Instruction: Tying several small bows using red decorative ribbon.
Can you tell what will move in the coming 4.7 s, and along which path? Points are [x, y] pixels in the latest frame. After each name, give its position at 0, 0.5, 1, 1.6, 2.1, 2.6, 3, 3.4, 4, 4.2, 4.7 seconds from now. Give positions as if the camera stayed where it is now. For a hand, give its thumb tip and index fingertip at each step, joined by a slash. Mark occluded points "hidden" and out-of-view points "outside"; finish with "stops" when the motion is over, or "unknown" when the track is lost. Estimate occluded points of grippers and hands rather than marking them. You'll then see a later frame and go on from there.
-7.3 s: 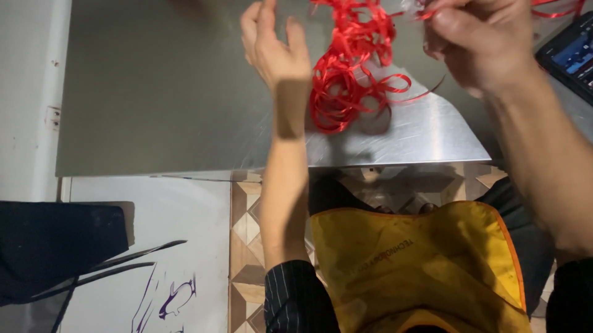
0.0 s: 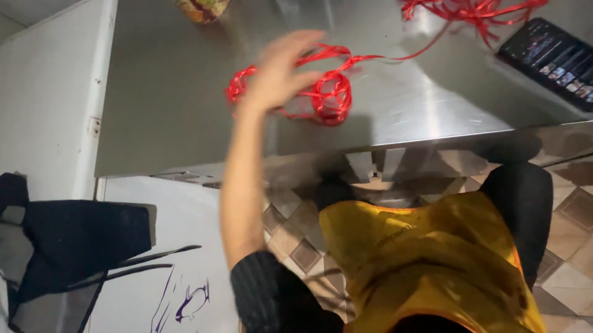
tangled coil of red ribbon: [301, 88] [299, 97] [308, 77] [309, 72] [309, 68] [307, 68] [304, 70] [306, 69] [307, 70] [308, 71] [312, 71]
left hand: [317, 79]/[319, 34] [348, 88]/[356, 59] [358, 55]/[351, 48] [354, 49]/[353, 40] [344, 38]/[346, 32] [328, 26]/[331, 29] [354, 35]/[352, 27] [353, 30]/[352, 29] [346, 41]/[348, 20] [341, 35]/[342, 33] [333, 36]/[333, 45]

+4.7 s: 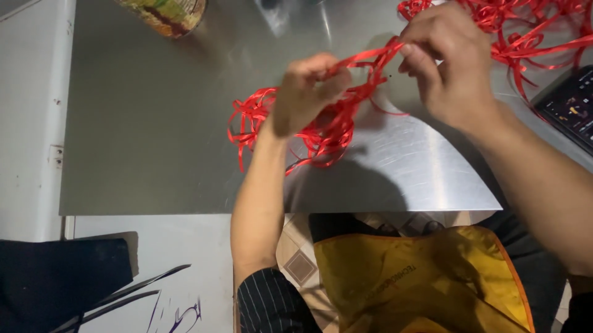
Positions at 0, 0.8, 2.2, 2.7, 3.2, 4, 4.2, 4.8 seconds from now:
tangled coil of red ribbon: [313, 118] [311, 120] [294, 106] [316, 118] [321, 109] [329, 110] [318, 113] [319, 120]
left hand: [342, 70]/[341, 78] [313, 72]/[354, 98] [396, 147]/[385, 129] [372, 114]/[375, 62] [310, 66]/[322, 59] [322, 103]/[343, 60] [244, 55]/[248, 27] [348, 81]/[346, 59]
right hand: [410, 42]/[410, 45] [405, 59]/[404, 60] [352, 124]/[351, 97] [459, 39]/[432, 52] outside/[480, 38] [395, 58]/[398, 55] [393, 64]/[391, 62] [391, 71]/[388, 70]

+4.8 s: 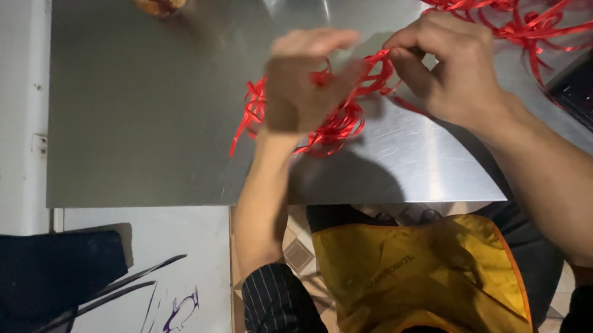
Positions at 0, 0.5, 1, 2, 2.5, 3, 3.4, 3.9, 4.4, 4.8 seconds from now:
tangled coil of red ribbon: [320, 106] [316, 106] [316, 107] [317, 105] [318, 104] [336, 89] [326, 84] [326, 80] [332, 86] [326, 87]
left hand: [351, 63]/[350, 39] [377, 60]/[370, 53] [381, 69]/[376, 58] [378, 66]/[374, 55] [388, 68]/[387, 54] [323, 37]/[318, 30] [129, 38]/[126, 27] [148, 13]/[137, 3] [391, 59]/[384, 47] [383, 55]/[376, 46]
right hand: [397, 53]/[394, 51] [405, 49]/[414, 40] [396, 63]/[401, 55] [414, 51]/[416, 53] [410, 54]/[408, 52] [452, 12]/[445, 25] [468, 4]/[467, 19] [461, 8]/[457, 23] [406, 40]/[407, 44] [423, 46]/[423, 43]

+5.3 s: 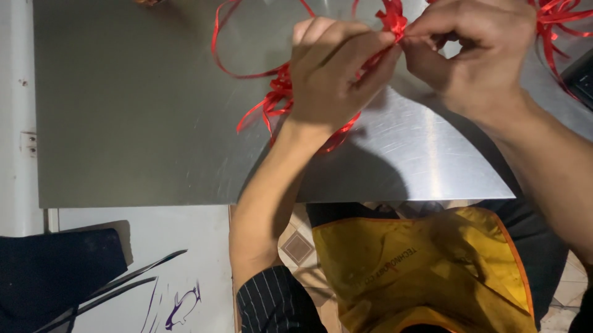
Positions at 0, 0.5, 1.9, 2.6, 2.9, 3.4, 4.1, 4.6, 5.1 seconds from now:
left hand: [398, 49]/[388, 38] [400, 58]/[389, 36] [382, 54]/[379, 47] [371, 61]/[371, 53] [361, 58]/[361, 51] [362, 55]/[362, 52] [365, 59]/[362, 54] [361, 67]/[362, 67] [352, 56]/[354, 52]
right hand: [414, 34]/[412, 35] [410, 33]/[409, 38] [404, 50]/[406, 53] [384, 63]/[395, 52] [400, 65]/[402, 57] [390, 65]/[393, 54] [390, 60]/[396, 53] [370, 89]/[384, 70] [388, 57]/[393, 48]

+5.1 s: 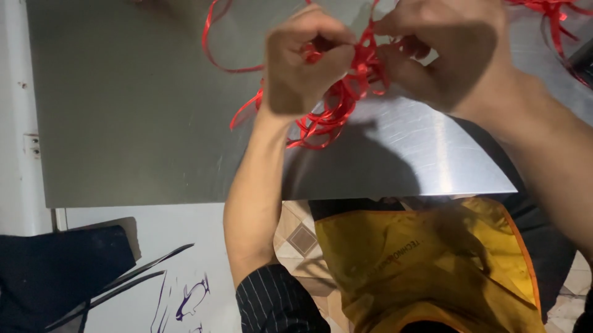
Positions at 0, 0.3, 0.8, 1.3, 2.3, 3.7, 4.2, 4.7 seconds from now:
tangled coil of red ribbon: [324, 83] [323, 84] [323, 83] [322, 69] [320, 71] [299, 65] [311, 68] [313, 77]
left hand: [345, 49]/[347, 45] [352, 57]/[358, 51] [362, 49]/[363, 36] [277, 6]/[282, 2] [306, 21]/[303, 6] outside/[236, 6] [288, 2]/[277, 1] [337, 26]/[337, 15]
right hand: [382, 50]/[387, 40] [386, 51]/[387, 46] [397, 36]/[395, 43] outside/[439, 18] [380, 27]/[387, 26] unknown

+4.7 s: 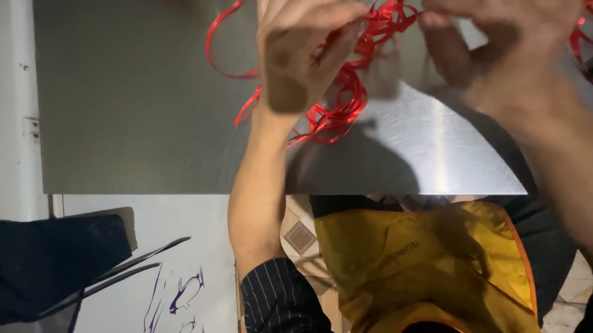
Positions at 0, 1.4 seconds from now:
left hand: [357, 22]/[360, 10] [386, 51]/[389, 39]
right hand: [425, 11]/[435, 5] [431, 32]/[426, 42]

